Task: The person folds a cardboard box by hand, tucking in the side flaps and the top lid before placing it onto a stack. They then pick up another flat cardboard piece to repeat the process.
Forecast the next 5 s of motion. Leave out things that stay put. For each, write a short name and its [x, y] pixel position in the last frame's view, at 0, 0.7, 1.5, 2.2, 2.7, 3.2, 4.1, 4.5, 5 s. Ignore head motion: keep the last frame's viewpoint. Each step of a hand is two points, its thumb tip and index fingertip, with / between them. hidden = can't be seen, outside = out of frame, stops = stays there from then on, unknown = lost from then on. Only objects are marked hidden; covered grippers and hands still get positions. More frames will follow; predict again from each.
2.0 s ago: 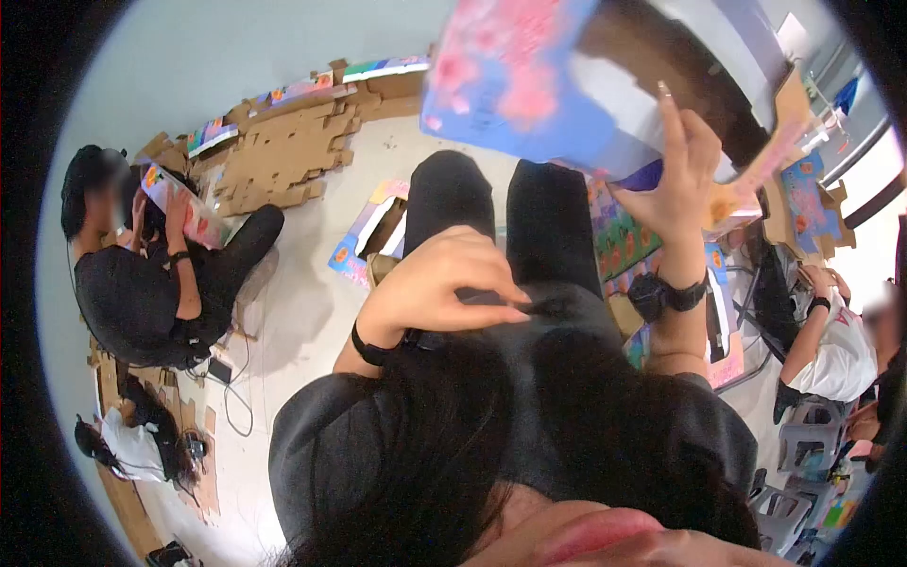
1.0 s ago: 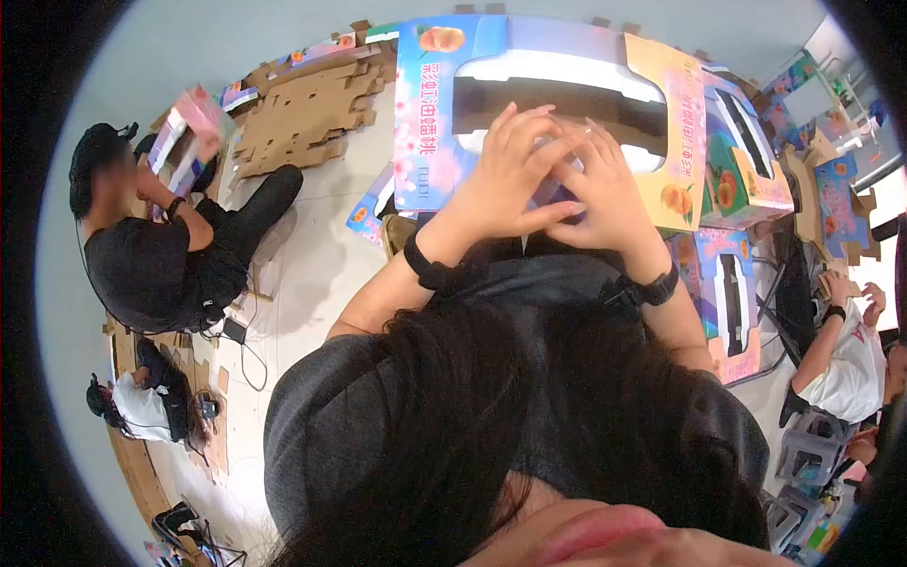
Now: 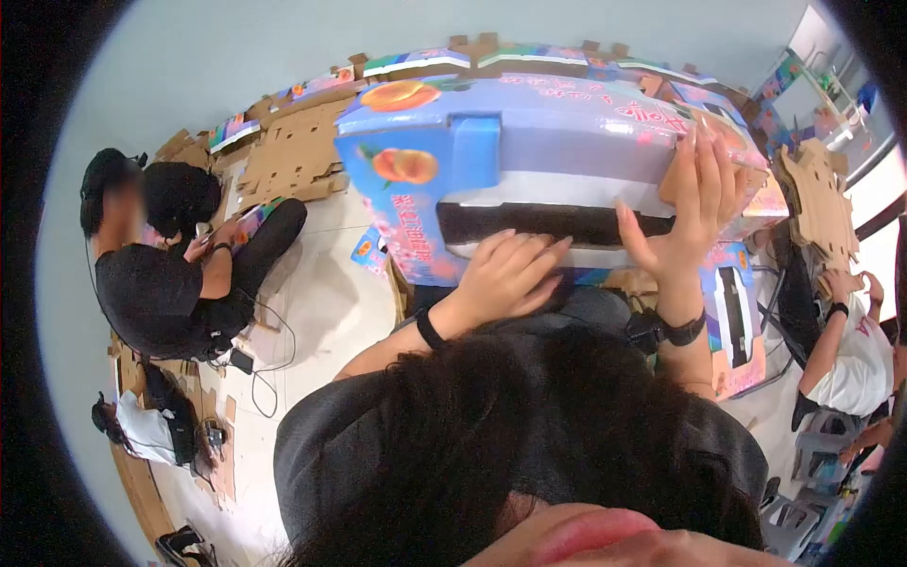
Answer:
colorful peach cardboard box: [546, 191] [544, 144] [581, 138] [673, 267] [753, 323] [750, 309] stops
colorful peach cardboard box: [373, 249] [373, 249] [373, 249] [373, 249] [373, 249] [373, 249] [412, 207] [413, 209] [430, 143]
left hand: [556, 278]/[566, 244] [556, 186]/[553, 157] [364, 210]/[372, 203] [357, 209]/[370, 217] [379, 202]/[389, 214] [347, 196]/[374, 209] [414, 275]/[402, 250] [421, 277]/[402, 246] [445, 203]/[415, 190]
right hand: [621, 195]/[684, 131] [563, 237]/[574, 156] [584, 237]/[611, 175] [724, 385]/[750, 295] [736, 353]/[772, 324] [714, 327]/[750, 304] [610, 252]/[610, 187] [617, 249]/[615, 209] [595, 235]/[620, 164]

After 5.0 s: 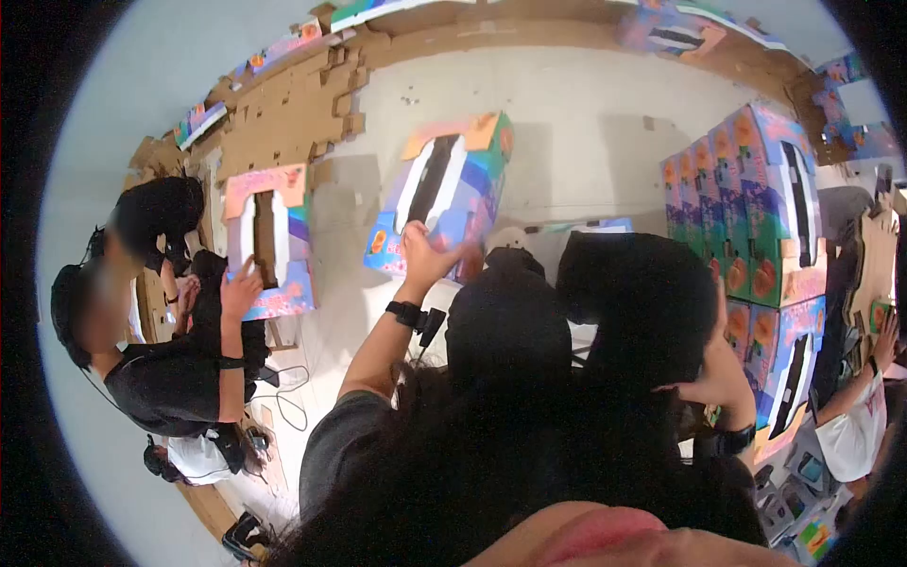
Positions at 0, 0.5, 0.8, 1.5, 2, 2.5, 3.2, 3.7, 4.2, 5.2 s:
colorful peach cardboard box: [437, 191] [389, 86] [533, 366] [650, 348] [662, 348] [629, 416] [647, 440] [664, 439] [682, 428] [660, 263]
left hand: [465, 246]/[423, 226] [475, 332]/[383, 352] [514, 481]/[427, 545] [522, 477]/[516, 488] [620, 474]/[654, 467] [589, 518]/[623, 517] outside/[614, 522] outside/[587, 559] outside/[631, 556] outside/[652, 530]
right hand: [663, 390]/[722, 282] [678, 416]/[742, 342] [754, 499]/[806, 519] [673, 453]/[716, 430] [670, 471]/[711, 463] unknown

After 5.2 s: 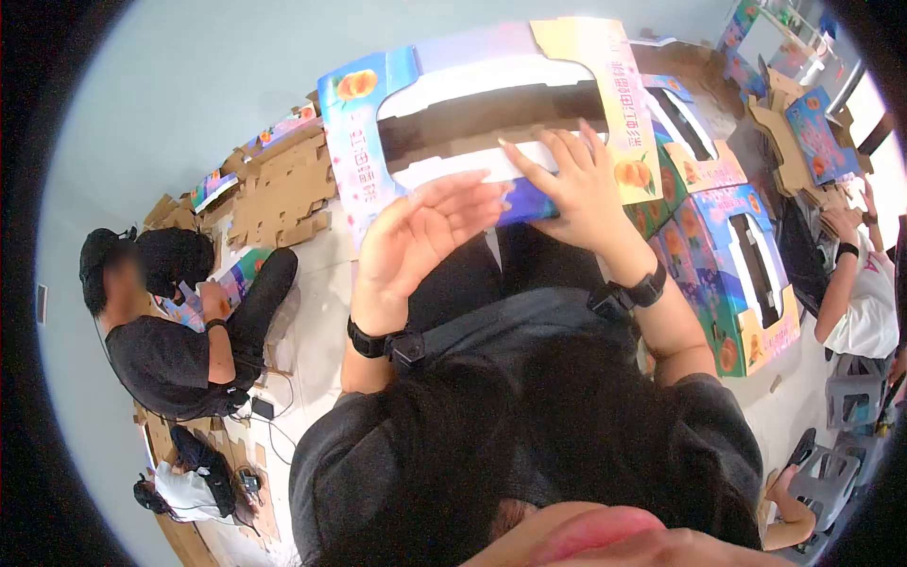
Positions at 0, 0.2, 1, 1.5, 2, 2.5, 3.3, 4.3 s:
colorful peach cardboard box: [489, 125] [507, 112] [703, 125] [693, 121] [699, 129] stops
colorful peach cardboard box: [358, 296] [358, 296] [358, 296] [358, 296] [358, 296] [358, 296] [366, 240] [354, 24]
left hand: [407, 185]/[478, 168] [429, 230]/[466, 189] [332, 204]/[337, 187] [343, 202]/[347, 187] [296, 243]/[299, 228] [361, 304]/[345, 304] [420, 308]/[389, 293] [385, 199]/[345, 174]
right hand: [536, 211]/[509, 148] [531, 203]/[516, 132] [672, 131]/[698, 102] [638, 117]/[650, 98] [563, 148]/[580, 158] [561, 152]/[563, 154] [608, 193]/[607, 167] [589, 114]/[596, 101]

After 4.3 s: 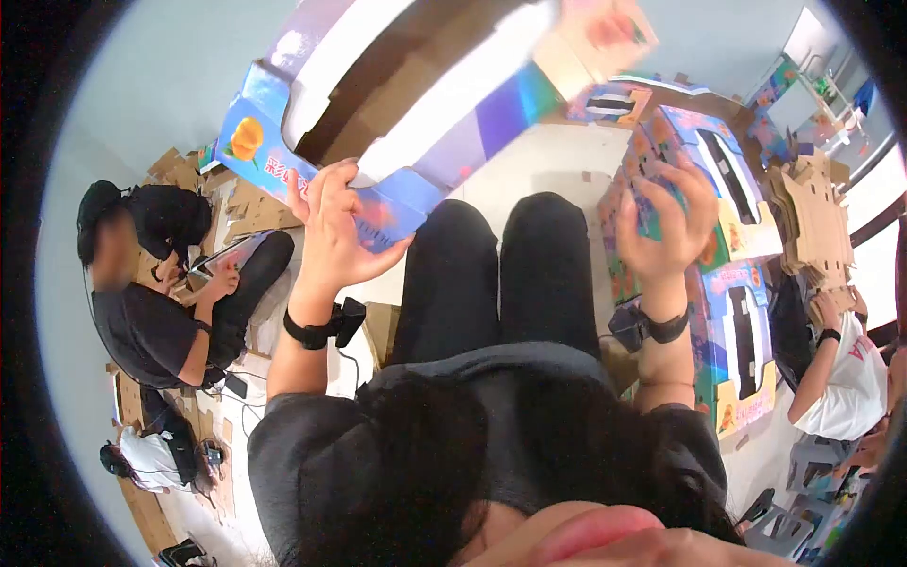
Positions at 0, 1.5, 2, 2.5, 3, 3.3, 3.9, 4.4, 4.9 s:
colorful peach cardboard box: [418, 85] [493, 203] [491, 211] [505, 228] [511, 227] [516, 222] [499, 203] [502, 167] [498, 163]
left hand: [400, 231]/[364, 203] [490, 313]/[493, 259] [437, 321]/[489, 261] [410, 326]/[454, 237] [398, 302]/[436, 221] [400, 287]/[447, 209] [484, 273]/[482, 222] [492, 210]/[474, 184] [488, 205]/[464, 182]
right hand: [629, 193]/[641, 184] [589, 227]/[654, 153] [635, 236]/[646, 186] [647, 285]/[681, 282] [636, 288]/[669, 294] [641, 280]/[673, 280] [613, 170]/[629, 111] [529, 246]/[537, 195] [512, 230]/[544, 173]

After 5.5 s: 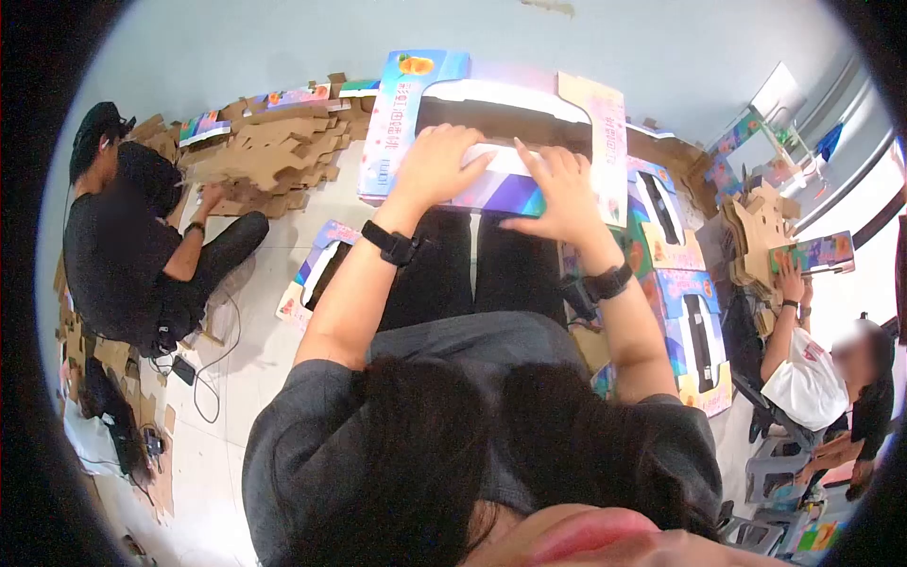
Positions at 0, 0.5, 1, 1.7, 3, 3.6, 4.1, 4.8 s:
colorful peach cardboard box: [499, 137] [660, 146] [677, 206] stops
colorful peach cardboard box: [320, 272] [320, 272] [320, 272] [320, 272] [320, 272] [320, 272] [334, 273] [342, 247]
left hand: [486, 158]/[479, 143] [419, 178]/[415, 176] [420, 191]/[407, 199] [433, 207]/[407, 203] [345, 165]/[365, 132] [296, 231]/[301, 220] [354, 314]/[335, 293] [367, 281]/[345, 260]
right hand: [507, 216]/[519, 142] [631, 169]/[666, 138] [650, 202]/[679, 189] [638, 182]/[659, 164] [538, 238]/[546, 196] [521, 215]/[522, 183] [542, 195]/[545, 185] [542, 190]/[544, 181]

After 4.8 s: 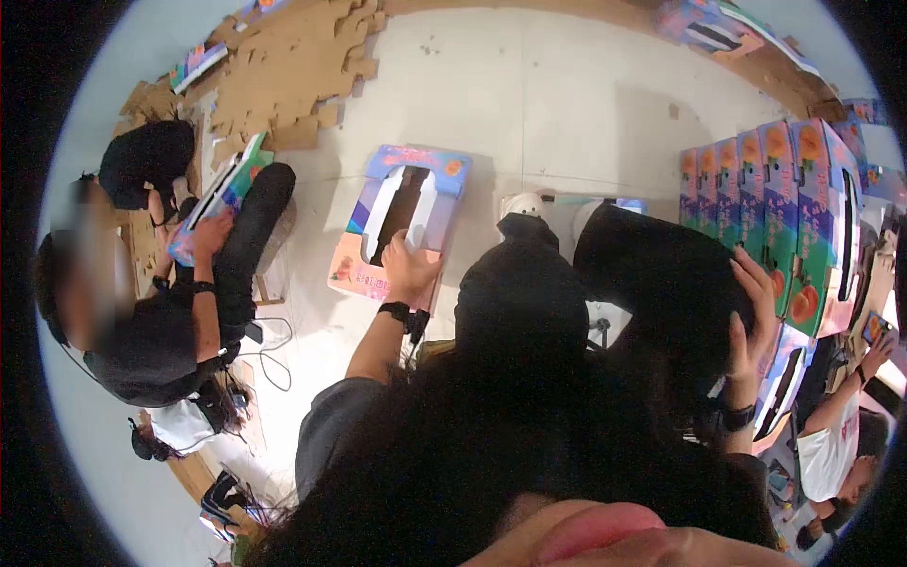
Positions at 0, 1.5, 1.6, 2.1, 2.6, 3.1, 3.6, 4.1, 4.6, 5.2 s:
colorful peach cardboard box: [400, 220] [739, 250] [735, 239] [706, 186] [742, 207] [782, 257] [800, 319] [744, 332] [743, 434] [716, 396]
left hand: [440, 259]/[407, 232] [614, 355]/[708, 345] [643, 367]/[723, 340] [709, 307]/[688, 271] [717, 351]/[737, 294] [670, 421]/[746, 224] outside/[745, 451] [547, 502]/[608, 438] outside outside
right hand: [733, 316]/[738, 266] [751, 312]/[783, 281] [753, 298]/[776, 281] [762, 251]/[759, 253] [760, 268]/[764, 275] [756, 321]/[765, 329] [738, 356]/[754, 354] [732, 392]/[761, 372] [738, 440]/[760, 439] [706, 377]/[765, 402]

